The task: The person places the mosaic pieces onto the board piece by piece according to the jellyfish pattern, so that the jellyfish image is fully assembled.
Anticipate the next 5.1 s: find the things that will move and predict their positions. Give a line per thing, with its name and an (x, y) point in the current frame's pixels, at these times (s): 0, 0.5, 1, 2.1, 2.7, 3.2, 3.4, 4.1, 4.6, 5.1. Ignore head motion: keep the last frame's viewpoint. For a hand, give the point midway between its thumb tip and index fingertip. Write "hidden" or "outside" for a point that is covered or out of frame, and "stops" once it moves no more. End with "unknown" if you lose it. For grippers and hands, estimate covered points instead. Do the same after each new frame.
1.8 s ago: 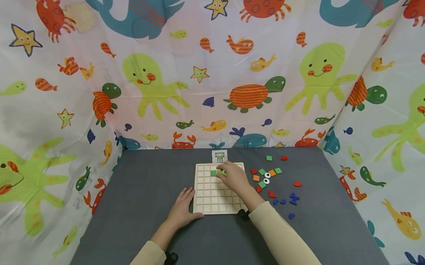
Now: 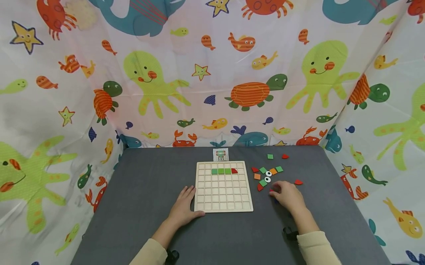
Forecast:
red quarter-circle tile: (272, 192) (271, 191) (271, 189) (266, 179) (255, 180) (246, 177) (241, 178) (229, 174) (220, 173) (215, 171)
right hand: (271, 190) (272, 193) (273, 188) (261, 179) (252, 180) (242, 177) (240, 175) (229, 173) (222, 171) (218, 167)

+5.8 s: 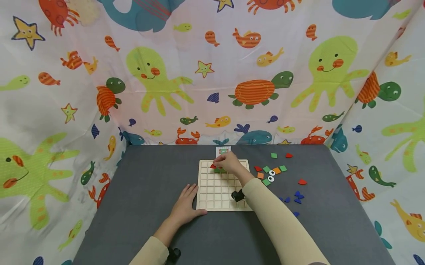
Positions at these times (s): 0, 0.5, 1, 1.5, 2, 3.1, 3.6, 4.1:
right hand: (216, 163) (212, 165) (212, 167) (212, 164) (215, 166) (248, 167) (268, 167) (277, 169)

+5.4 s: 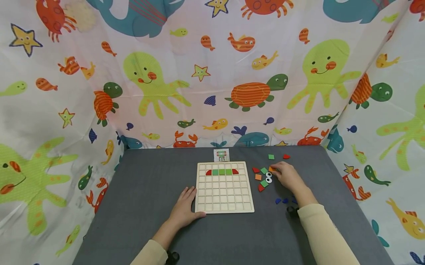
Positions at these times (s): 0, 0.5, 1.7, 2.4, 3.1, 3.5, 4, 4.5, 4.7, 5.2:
orange square tile: (271, 169) (263, 167) (239, 175) (236, 178) stops
right hand: (272, 168) (265, 167) (240, 173) (236, 178) (236, 177) (244, 171) (256, 175) (260, 185) (260, 187) (261, 188)

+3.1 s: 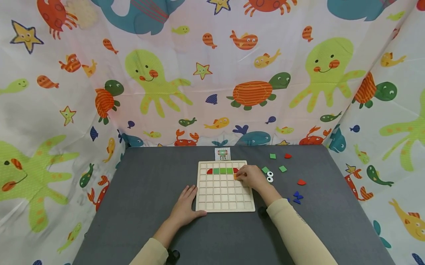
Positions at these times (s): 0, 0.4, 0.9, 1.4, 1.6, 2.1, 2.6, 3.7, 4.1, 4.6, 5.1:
red quarter-circle tile: (262, 188) (262, 188) (262, 188) (262, 188) (262, 188) (262, 187) (260, 182) (242, 183) (238, 182) stops
right hand: (238, 176) (245, 170) (257, 175) (261, 184) (261, 186) (262, 187) (258, 183) (244, 179) (241, 179) stops

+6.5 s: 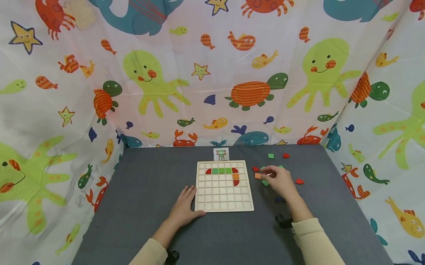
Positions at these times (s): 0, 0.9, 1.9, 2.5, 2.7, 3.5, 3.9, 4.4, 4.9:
green square tile: (266, 183) (265, 182) (261, 188) (260, 188) (260, 187) (244, 177) (235, 177) (230, 181) (230, 183)
right hand: (263, 172) (266, 182) (263, 181) (259, 189) (258, 187) (243, 178) (235, 178) (229, 181) (229, 183)

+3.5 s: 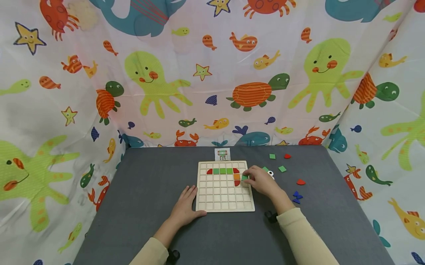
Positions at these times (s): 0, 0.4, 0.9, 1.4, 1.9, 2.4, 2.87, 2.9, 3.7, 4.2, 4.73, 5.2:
green square tile: (245, 177) (237, 178) (231, 181) stops
green square tile: (282, 169) (282, 169) (282, 169) (282, 169) (282, 169) (282, 169) (282, 169) (282, 169) (281, 169) (277, 167) (265, 166) (250, 170)
right hand: (244, 178) (236, 178) (230, 181) (230, 183) (232, 181) (248, 169) (263, 163) (264, 163) (282, 167) (278, 166) (264, 166) (248, 170)

